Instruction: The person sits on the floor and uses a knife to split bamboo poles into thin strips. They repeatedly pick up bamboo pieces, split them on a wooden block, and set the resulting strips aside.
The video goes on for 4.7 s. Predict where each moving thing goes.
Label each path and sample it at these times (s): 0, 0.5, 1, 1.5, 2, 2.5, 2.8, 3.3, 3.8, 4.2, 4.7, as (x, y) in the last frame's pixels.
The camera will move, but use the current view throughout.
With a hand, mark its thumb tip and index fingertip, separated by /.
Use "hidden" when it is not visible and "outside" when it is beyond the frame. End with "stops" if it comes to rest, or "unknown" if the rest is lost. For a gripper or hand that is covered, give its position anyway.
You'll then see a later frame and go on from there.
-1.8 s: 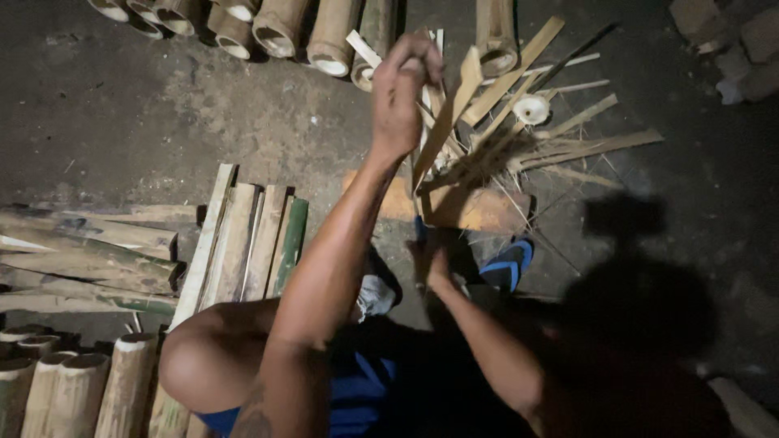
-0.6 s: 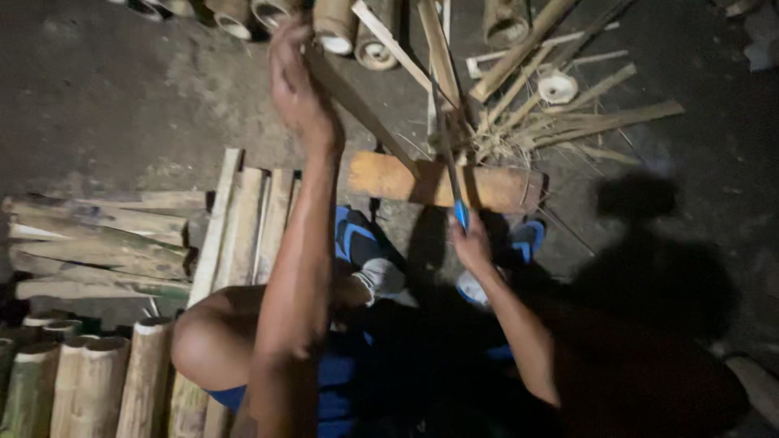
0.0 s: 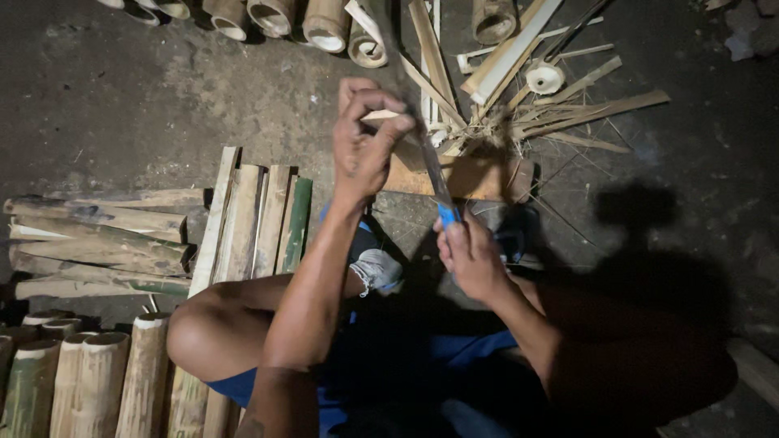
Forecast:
blue-handled machete: (416, 128) (444, 194) (390, 150) (426, 170) (399, 139) (424, 178) (418, 146) (424, 168) (436, 172) (435, 180) (400, 158)
bamboo slat: (396, 134) (384, 136) (377, 134) (375, 129) (389, 123) (388, 117) (399, 121) (378, 121) (332, 97) (356, 98) (369, 133)
left hand: (406, 122)/(393, 110) (363, 103)/(359, 99) (341, 96)/(334, 90) (341, 111)/(334, 75) (389, 106)/(364, 92) (396, 84)/(377, 72) (392, 76)/(373, 70) (353, 69)/(335, 68) (358, 123)/(328, 104) (375, 125)/(364, 110) (321, 99)/(330, 80)
right hand: (450, 217)/(439, 224) (456, 219)/(458, 223) (413, 208)/(419, 203) (446, 214)/(445, 221) (435, 225)/(436, 214) (443, 224)/(443, 227) (442, 213)/(438, 221) (436, 201)/(439, 209) (445, 212)/(448, 217) (448, 225)/(443, 240) (421, 219)/(425, 214)

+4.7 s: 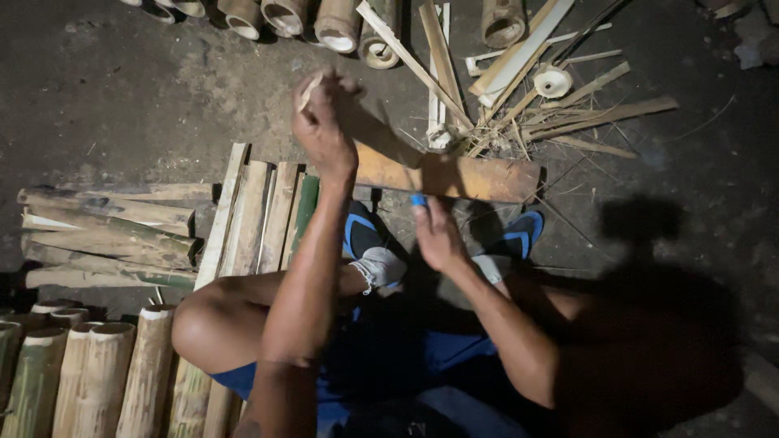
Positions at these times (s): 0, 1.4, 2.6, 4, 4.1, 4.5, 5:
blue-handled machete: (399, 152) (430, 170) (436, 157) (224, 228) (229, 229) (258, 208) (279, 136)
bamboo slat: (365, 128) (351, 115) (342, 115) (104, 242) stops
bamboo slat with dark end: (278, 219) (278, 219) (278, 219) (278, 219) (278, 219) (285, 224) (223, 144)
left hand: (315, 94)/(325, 74) (302, 92)/(281, 54) (322, 89)/(281, 87) (169, 242)/(157, 249) (216, 241)/(213, 243) (260, 240)/(256, 238) (232, 162)/(208, 158)
right hand: (421, 214)/(425, 208) (441, 220)/(445, 224) (446, 196)/(447, 207) (281, 259)/(293, 248) (286, 261)/(299, 250) (308, 252)/(322, 250) (331, 222)/(339, 225)

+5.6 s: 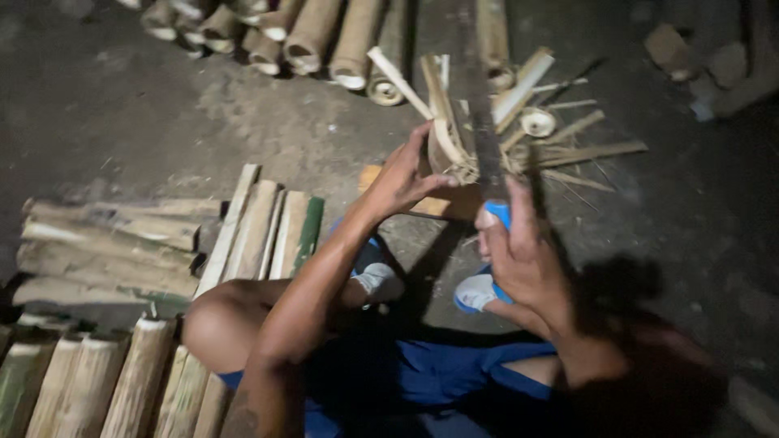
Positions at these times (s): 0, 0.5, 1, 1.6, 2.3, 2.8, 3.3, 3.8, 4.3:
blue-handled machete: (482, 116) (484, 110) (481, 112) (474, 106) (488, 82) (566, 89) (518, 129) (471, 150) (437, 175)
bamboo slat with dark end: (444, 156) (454, 172) (456, 173) (472, 166) (477, 133) (516, 138) (518, 152) (519, 128) (500, 136)
left hand: (456, 182)/(438, 116) (467, 205)/(461, 141) (470, 207)/(464, 142) (485, 196)/(469, 136) (475, 189)/(455, 129) (466, 44)/(439, 30) (443, 65)/(400, 70) (441, 54)/(396, 53) (426, 104)/(414, 89)
right hand: (490, 219)/(499, 181) (497, 232)/(502, 198) (495, 233)/(497, 205) (516, 222)/(532, 207) (545, 199)/(561, 180) (564, 177)/(575, 170) (541, 205)/(549, 190) (494, 211)/(501, 193) (477, 208)/(480, 182)

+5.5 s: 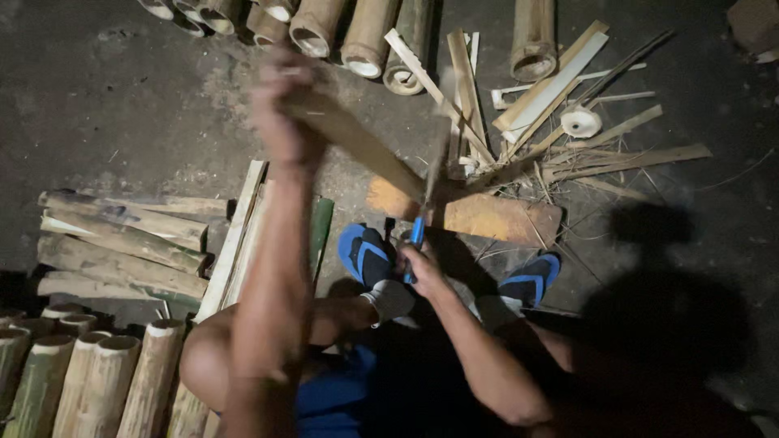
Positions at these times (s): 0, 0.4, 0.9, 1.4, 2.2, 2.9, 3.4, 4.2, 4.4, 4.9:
blue-handled machete: (435, 170) (501, 119) (440, 179) (517, 117) (506, 165) (444, 165) (445, 192) (446, 206) (449, 200) (389, 174)
bamboo slat with dark end: (359, 144) (446, 109) (347, 149) (440, 110) (430, 115) (422, 169) (424, 176) (408, 154) (399, 159) (373, 156)
wide pale bamboo strip: hidden (520, 94) (504, 131) (555, 87) (526, 86) (571, 110) stops
left hand: (288, 78)/(300, 64) (466, 78)/(442, 31) (254, 92)/(213, 50) (438, 62)/(416, 18) (404, 19)/(404, 10) (411, 142)/(400, 132) (407, 152)/(396, 148) (375, 111)/(370, 104) (358, 109)/(350, 102) (313, 119)/(310, 116)
right hand: (402, 248)/(406, 241) (464, 202)/(477, 189) (423, 240)/(429, 240) (473, 211)/(479, 201) (510, 237)/(514, 228) (472, 253)/(468, 253) (457, 243)/(460, 241) (457, 251)/(462, 252) (455, 240)/(461, 236) (411, 233)/(416, 227)

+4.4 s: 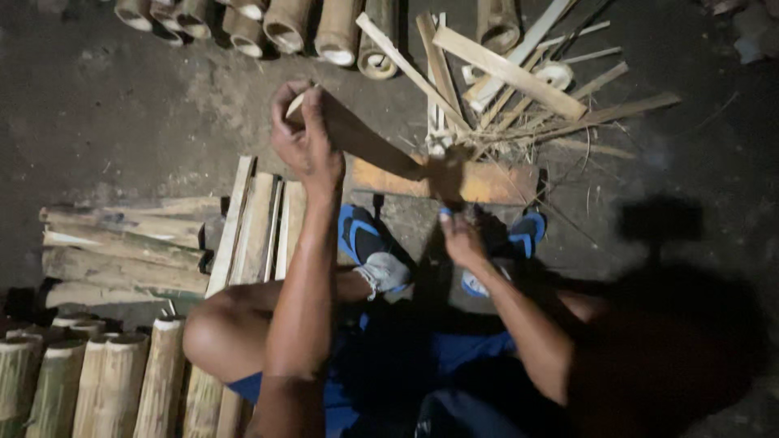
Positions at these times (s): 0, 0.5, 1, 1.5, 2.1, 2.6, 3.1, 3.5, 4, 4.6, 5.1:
blue-handled machete: (436, 176) (368, 157) (388, 161) (439, 186) (416, 171) (401, 162) (388, 133) (406, 159) (441, 174) (450, 183) (456, 190)
bamboo slat with dark end: (363, 140) (335, 140) (343, 142) (349, 151) (345, 122) (350, 122) (360, 119) (348, 121) (308, 102) (449, 179) (434, 157)
left hand: (312, 94)/(305, 87) (266, 109)/(265, 106) (286, 115)/(281, 104) (289, 100)/(282, 95) (307, 105)/(299, 70) (329, 108)/(321, 95) (333, 77)/(319, 77) (297, 76)/(290, 80) (331, 121)/(301, 110) (416, 184)/(432, 145) (425, 186)/(435, 164)
right hand: (445, 216)/(452, 211) (396, 213)/(402, 207) (420, 219)/(427, 208) (443, 216)/(454, 217) (436, 211)/(442, 208) (424, 214)/(435, 200) (418, 203)/(417, 196) (416, 201)/(423, 203) (456, 221)/(454, 236) (448, 231)/(452, 239) (457, 232)/(461, 241)

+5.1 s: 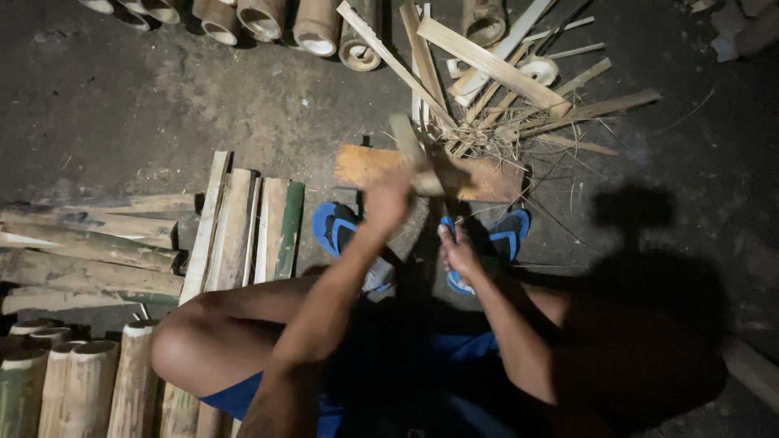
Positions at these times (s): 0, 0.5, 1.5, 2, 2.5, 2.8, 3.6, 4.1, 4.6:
blue-handled machete: (438, 189) (412, 182) (422, 185) (418, 176) (409, 182) (421, 180) (337, 138) (417, 174) (375, 160)
bamboo slat with dark end: (414, 156) (327, 136) (323, 151) (311, 136) (316, 151) (311, 149) (327, 143) (315, 134) (250, 127)
left hand: (406, 185)/(416, 163) (313, 105)/(275, 101) (303, 123)/(274, 119) (265, 133)/(250, 94) (247, 117)/(264, 121) (244, 106)/(266, 111) (284, 114)/(282, 97) (321, 128)/(312, 114) (292, 154)/(272, 146)
right hand: (440, 230)/(444, 239) (430, 222)/(434, 219) (431, 215)/(435, 219) (435, 220)/(440, 222) (416, 217)/(419, 219) (438, 221)/(441, 229) (390, 229)/(400, 215) (426, 216)/(428, 225) (409, 207)/(411, 222)

